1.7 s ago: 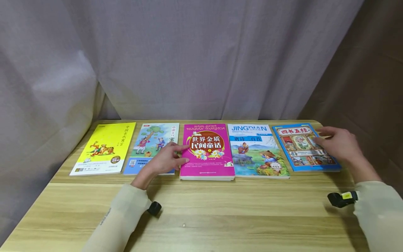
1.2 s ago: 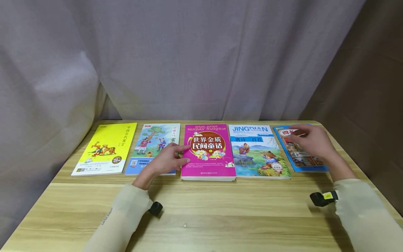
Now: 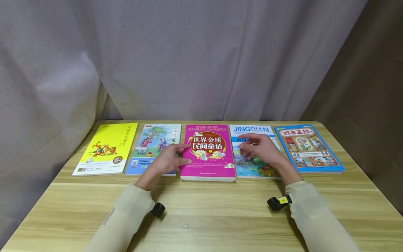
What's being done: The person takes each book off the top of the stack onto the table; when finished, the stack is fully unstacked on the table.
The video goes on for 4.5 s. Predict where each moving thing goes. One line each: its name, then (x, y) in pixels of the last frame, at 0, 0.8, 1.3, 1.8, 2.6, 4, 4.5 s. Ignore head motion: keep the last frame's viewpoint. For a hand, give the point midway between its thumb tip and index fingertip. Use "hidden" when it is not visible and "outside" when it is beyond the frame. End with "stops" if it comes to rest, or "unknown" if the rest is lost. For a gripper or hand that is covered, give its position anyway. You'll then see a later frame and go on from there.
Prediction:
magenta folk tales book: (208, 151) (207, 151) (205, 152) (203, 153) (202, 154) (176, 145) (139, 159)
left hand: (198, 152) (196, 152) (193, 153) (191, 153) (191, 153) (165, 144) (122, 158)
right hand: (245, 142) (237, 147) (234, 149) stops

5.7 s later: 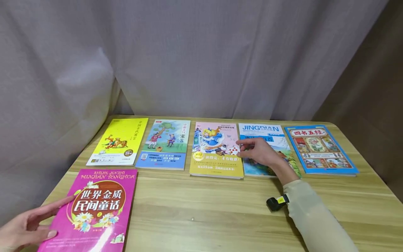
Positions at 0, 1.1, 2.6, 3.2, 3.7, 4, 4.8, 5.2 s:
magenta folk tales book: (96, 209) (86, 202) stops
pink and yellow Alice book: (216, 149) (216, 149) (216, 149) (216, 149) (216, 148) (215, 149) (204, 149) (199, 149)
left hand: (74, 210) (69, 207) (198, 144) (208, 145) (210, 148) (208, 148) (197, 145) (192, 145)

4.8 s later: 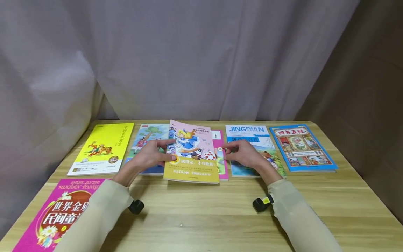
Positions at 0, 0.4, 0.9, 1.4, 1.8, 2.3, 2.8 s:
pink and yellow Alice book: (191, 152) (186, 153) (178, 152) (163, 154) (152, 169) (142, 205) hidden
left hand: (184, 149) (179, 148) (172, 148) (155, 152) (139, 166) (124, 198) unknown

